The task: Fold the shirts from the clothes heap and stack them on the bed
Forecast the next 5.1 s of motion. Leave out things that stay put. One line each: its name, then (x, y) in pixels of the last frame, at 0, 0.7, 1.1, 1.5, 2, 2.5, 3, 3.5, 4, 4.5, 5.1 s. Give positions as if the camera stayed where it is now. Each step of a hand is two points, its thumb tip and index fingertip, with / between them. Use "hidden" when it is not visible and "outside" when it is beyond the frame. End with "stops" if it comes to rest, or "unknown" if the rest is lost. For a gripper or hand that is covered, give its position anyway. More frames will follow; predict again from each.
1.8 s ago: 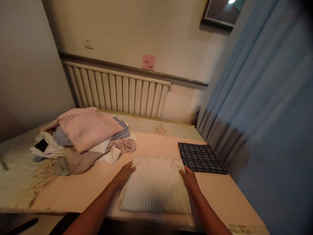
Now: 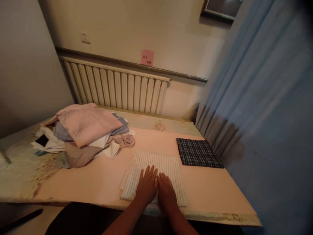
left hand: (156, 180)/(158, 170) (155, 179)/(157, 170) (153, 179)/(155, 169) (151, 179)/(150, 168) (144, 175)/(144, 165) (141, 171)/(139, 162) stops

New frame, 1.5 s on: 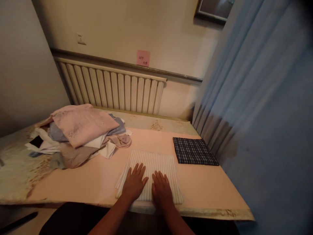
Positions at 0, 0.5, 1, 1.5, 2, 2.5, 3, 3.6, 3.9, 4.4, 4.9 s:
left hand: (146, 178)/(146, 167) (140, 174)/(140, 165) (137, 171)/(135, 162) stops
right hand: (155, 184)/(152, 175) (155, 184)/(152, 175) (154, 184)/(152, 175) (154, 184)/(152, 175) (154, 183)/(152, 174) (153, 184)/(152, 174) (153, 184)/(152, 174) (154, 183)/(152, 175) (164, 182)/(161, 173) (175, 179)/(176, 172) (173, 174)/(171, 177)

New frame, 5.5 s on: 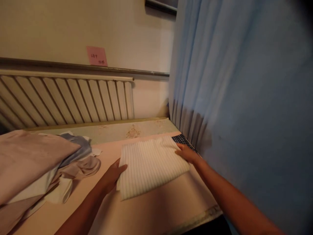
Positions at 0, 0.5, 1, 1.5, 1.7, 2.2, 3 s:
white pinstriped shirt: (152, 166) (174, 144) (174, 150) (173, 151) (173, 151) (170, 148) (170, 148)
left hand: (130, 165)/(131, 158) (160, 143)/(160, 137) (162, 151)/(161, 147) (161, 153)/(160, 150) (161, 153)/(159, 150) (160, 153)/(157, 149) (172, 151)/(171, 144)
right hand: (176, 153)/(171, 148) (192, 137)/(187, 132) (190, 144)/(189, 142) (190, 142)/(189, 138) (191, 142)/(189, 137) (181, 141)/(181, 136) (173, 148)/(173, 143)

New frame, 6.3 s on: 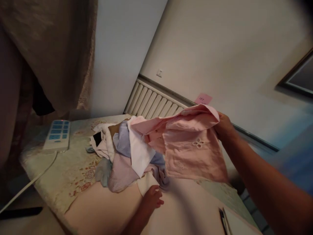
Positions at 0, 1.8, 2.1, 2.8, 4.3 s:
pink embroidered shirt: hidden (190, 202) (191, 204) (193, 219) outside
left hand: (164, 189)/(160, 188) (168, 210)/(166, 206) (172, 234)/(177, 230) outside outside

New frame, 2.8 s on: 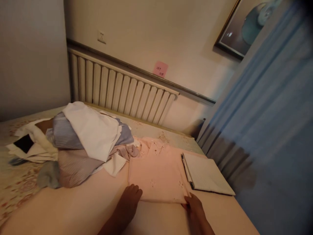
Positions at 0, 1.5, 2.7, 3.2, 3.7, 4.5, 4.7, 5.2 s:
pink embroidered shirt: (157, 173) (160, 194) (160, 194) (157, 194) (158, 194) (158, 195) (157, 194) (159, 196)
left hand: (136, 196)/(140, 200) (163, 218)/(166, 203) (152, 205)/(151, 189) (152, 205)/(150, 190) (150, 206)/(149, 191) (132, 182)/(132, 186) (130, 185)/(131, 184) (149, 200)/(150, 187)
right hand: (183, 194)/(185, 191) (171, 218)/(165, 203) (188, 206)/(186, 196) (182, 189)/(182, 191) (186, 193)/(185, 196) (189, 192)/(186, 195) (188, 192)/(186, 196) (186, 193)/(184, 190)

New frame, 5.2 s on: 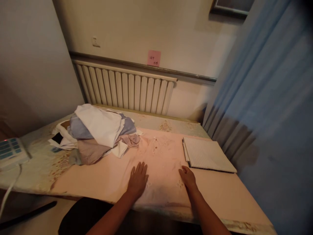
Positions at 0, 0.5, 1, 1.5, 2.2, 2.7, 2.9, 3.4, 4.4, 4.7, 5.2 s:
right hand: (181, 169)/(181, 168) (181, 173)/(180, 170) (182, 178)/(182, 173) (182, 181)/(182, 176) (183, 183)/(183, 177) stops

